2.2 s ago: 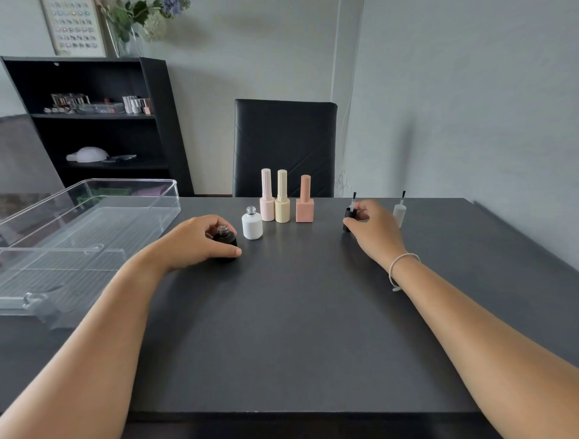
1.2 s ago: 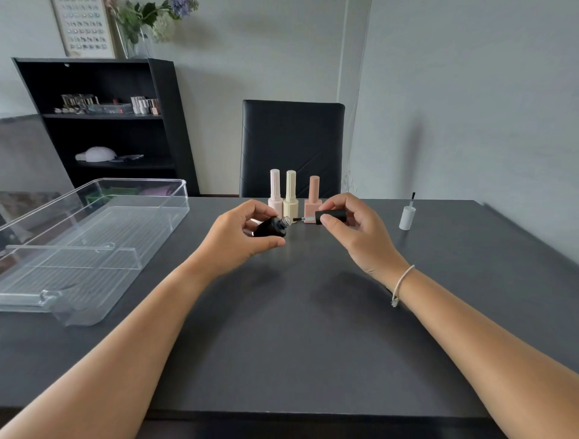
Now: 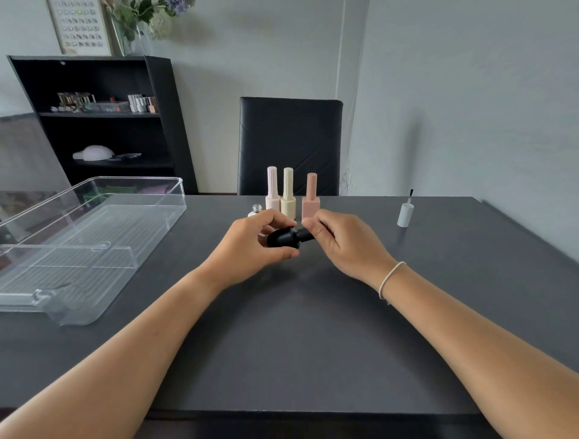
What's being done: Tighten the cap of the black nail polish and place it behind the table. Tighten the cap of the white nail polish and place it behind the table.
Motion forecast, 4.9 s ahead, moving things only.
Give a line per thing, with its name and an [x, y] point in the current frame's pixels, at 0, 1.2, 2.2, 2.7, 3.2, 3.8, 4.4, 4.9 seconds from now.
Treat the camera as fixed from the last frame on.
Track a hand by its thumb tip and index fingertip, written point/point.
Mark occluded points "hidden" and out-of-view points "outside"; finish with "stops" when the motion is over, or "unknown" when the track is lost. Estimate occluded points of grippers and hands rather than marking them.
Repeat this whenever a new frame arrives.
black nail polish bottle: [281, 239] [283, 237] [283, 238] [286, 239] [301, 235] [340, 210] [330, 209] [336, 209]
black brush cap: [306, 234] [313, 231] [313, 230] [312, 235] [320, 221] [347, 188] [333, 187] [337, 185]
white nail polish bottle: [254, 214] [254, 214] [254, 214] [254, 214] [254, 214] [257, 221] [261, 223] [267, 225]
left hand: [298, 252]/[297, 225] [299, 250]/[299, 223] [300, 251]/[299, 224] [301, 253]/[301, 226] [302, 242]/[297, 213] [266, 223]/[255, 201] [266, 228]/[263, 211] [270, 230]/[265, 207]
right hand: [304, 218]/[317, 237] [306, 226]/[318, 237] [309, 227]/[320, 232] [310, 222]/[330, 245] [315, 209]/[326, 224] [345, 185]/[346, 188] [336, 183]/[339, 182] [403, 195]/[418, 192]

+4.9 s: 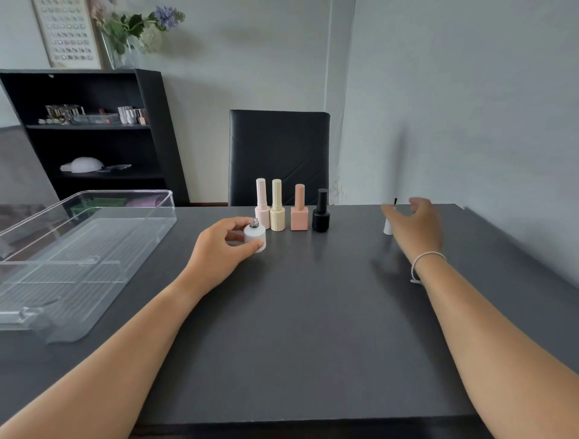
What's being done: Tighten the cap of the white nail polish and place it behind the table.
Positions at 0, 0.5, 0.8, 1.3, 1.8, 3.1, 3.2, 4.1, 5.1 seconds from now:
white nail polish bottle: [255, 236] [258, 237] [258, 236] [259, 236] [264, 240] [271, 246] stops
white brush cap: [389, 224] [379, 212] [326, 208] [313, 218] [304, 225] [300, 236] [299, 234] [298, 234] [291, 238]
left hand: [260, 240]/[254, 217] [266, 244]/[261, 223] [268, 244]/[266, 223] [271, 246]/[271, 220] [276, 250]/[277, 223] [282, 256]/[287, 227] stops
right hand: [388, 204]/[403, 201] [380, 206]/[377, 211] [317, 204]/[305, 195] [301, 221]/[302, 217] [293, 228]/[293, 224] [288, 229]/[296, 246] [285, 237]/[293, 235] [294, 234]/[299, 231] [292, 225]/[306, 242]

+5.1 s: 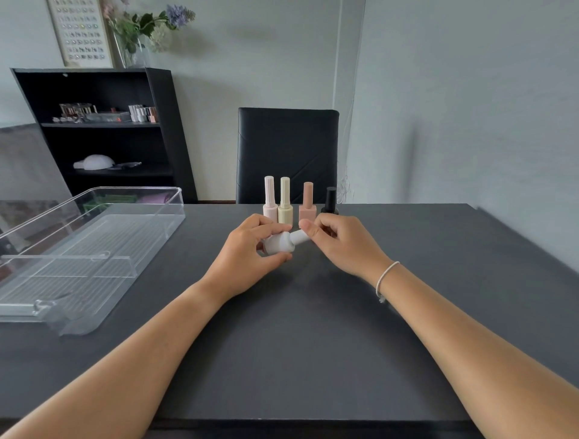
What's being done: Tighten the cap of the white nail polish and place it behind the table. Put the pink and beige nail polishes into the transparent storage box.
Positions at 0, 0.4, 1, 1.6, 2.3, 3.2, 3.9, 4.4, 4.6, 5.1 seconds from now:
white nail polish bottle: [278, 243] [277, 244] [277, 243] [277, 244] [277, 244] [325, 232] [349, 222] stops
white brush cap: [299, 236] [302, 236] [303, 235] [304, 235] [302, 236] [334, 209] [350, 201] stops
left hand: [290, 253]/[291, 223] [289, 254]/[291, 224] [289, 253]/[291, 223] [289, 254]/[291, 224] [290, 255]/[292, 225] [294, 254]/[293, 221] [297, 267]/[298, 254] [274, 213]/[275, 198] [265, 185]/[265, 171] [273, 186]/[271, 178]
right hand: [300, 223]/[315, 240] [302, 229]/[314, 238] [302, 231]/[311, 234] [302, 234]/[308, 232] [303, 233]/[310, 235] [332, 194]/[340, 207] [346, 191]/[350, 197] [321, 174]/[317, 164] [289, 184]/[285, 171] [285, 182]/[286, 180]

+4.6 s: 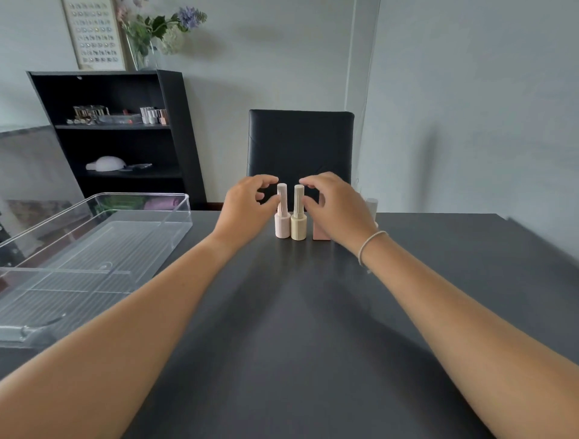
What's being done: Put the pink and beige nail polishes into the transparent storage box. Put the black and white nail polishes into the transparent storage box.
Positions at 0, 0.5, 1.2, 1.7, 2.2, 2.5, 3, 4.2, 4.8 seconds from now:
black nail polish bottle: [345, 230] [345, 230] [345, 230] [345, 230] [345, 230] [345, 230] [345, 230] [346, 230] [247, 166]
black brush cap: [348, 208] [348, 208] [348, 208] [348, 208] [348, 208] [348, 208] [348, 208] [350, 208] [238, 134]
white nail polish bottle: [366, 232] [366, 232] [366, 232] [366, 232] [366, 232] [366, 232] [366, 232] [367, 233] [273, 211]
white brush cap: [371, 206] [371, 206] [371, 206] [371, 206] [371, 206] [371, 206] [371, 206] [371, 208] [275, 176]
pale pink round nail polish bottle: [282, 223] [281, 222] [136, 167] [136, 204] [161, 213] [164, 215] stops
beige nail polish bottle: [299, 224] [297, 225] [173, 178] [167, 210] [179, 215] stops
left hand: [278, 193]/[277, 178] [286, 194]/[284, 185] [136, 125]/[129, 115] [133, 169]/[126, 160] [158, 182]/[154, 174] [159, 181]/[157, 174] [163, 153]/[169, 138] [352, 205]/[357, 196] [239, 126]/[243, 113]
right hand: [304, 192]/[299, 178] [299, 190]/[300, 188] [177, 125]/[179, 126] [158, 168]/[160, 170] [168, 176]/[171, 176] [168, 178]/[170, 175] [226, 183]/[219, 168] [372, 203]/[368, 199] [270, 172]/[270, 162]

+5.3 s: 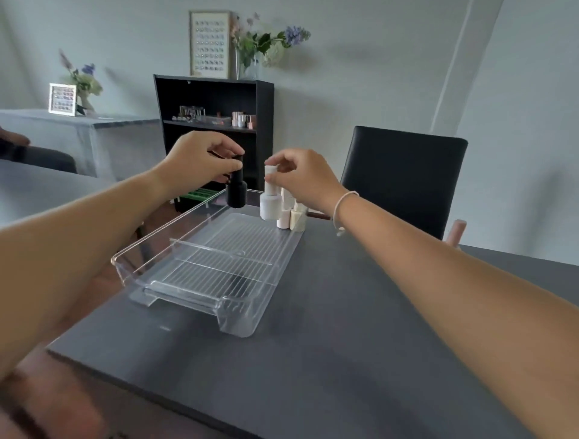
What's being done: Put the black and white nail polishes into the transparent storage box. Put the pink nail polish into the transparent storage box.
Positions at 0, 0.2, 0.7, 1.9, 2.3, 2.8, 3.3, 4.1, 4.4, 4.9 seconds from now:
black nail polish bottle: [236, 194] [231, 209] [249, 214] stops
black brush cap: [236, 169] [233, 188] [248, 195] hidden [252, 194] stops
white nail polish bottle: [271, 206] [259, 216] [267, 216] stops
white brush cap: [271, 179] [261, 194] [267, 197] stops
salmon pink square nail polish bottle: [454, 236] [454, 236] [454, 236] [454, 236] [454, 236] [473, 262] [463, 255] [296, 175] [259, 187] [238, 201]
left hand: [241, 164]/[245, 153] [235, 183]/[239, 173] [248, 192]/[253, 183] [277, 169]/[283, 161] [423, 213]/[431, 201] [475, 240]/[484, 224] [449, 221]/[459, 212] [284, 140]/[289, 127] [247, 156]/[253, 144] [233, 173]/[238, 168]
right hand: [266, 172]/[263, 164] [256, 191]/[255, 186] [264, 190]/[262, 185] [327, 188]/[322, 185] [505, 240]/[495, 233] [494, 276]/[495, 270] [480, 274]/[481, 269] [314, 223]/[312, 210] [275, 236]/[275, 225] [275, 236]/[283, 237]

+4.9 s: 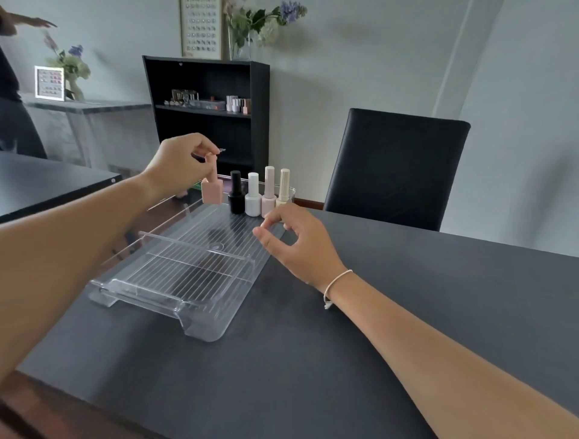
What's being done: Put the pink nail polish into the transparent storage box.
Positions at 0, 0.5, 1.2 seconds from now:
salmon pink square nail polish bottle: [212, 190] [222, 199] [224, 199]
left hand: [211, 159]/[217, 153] [219, 173]/[224, 166] [219, 176]/[223, 154]

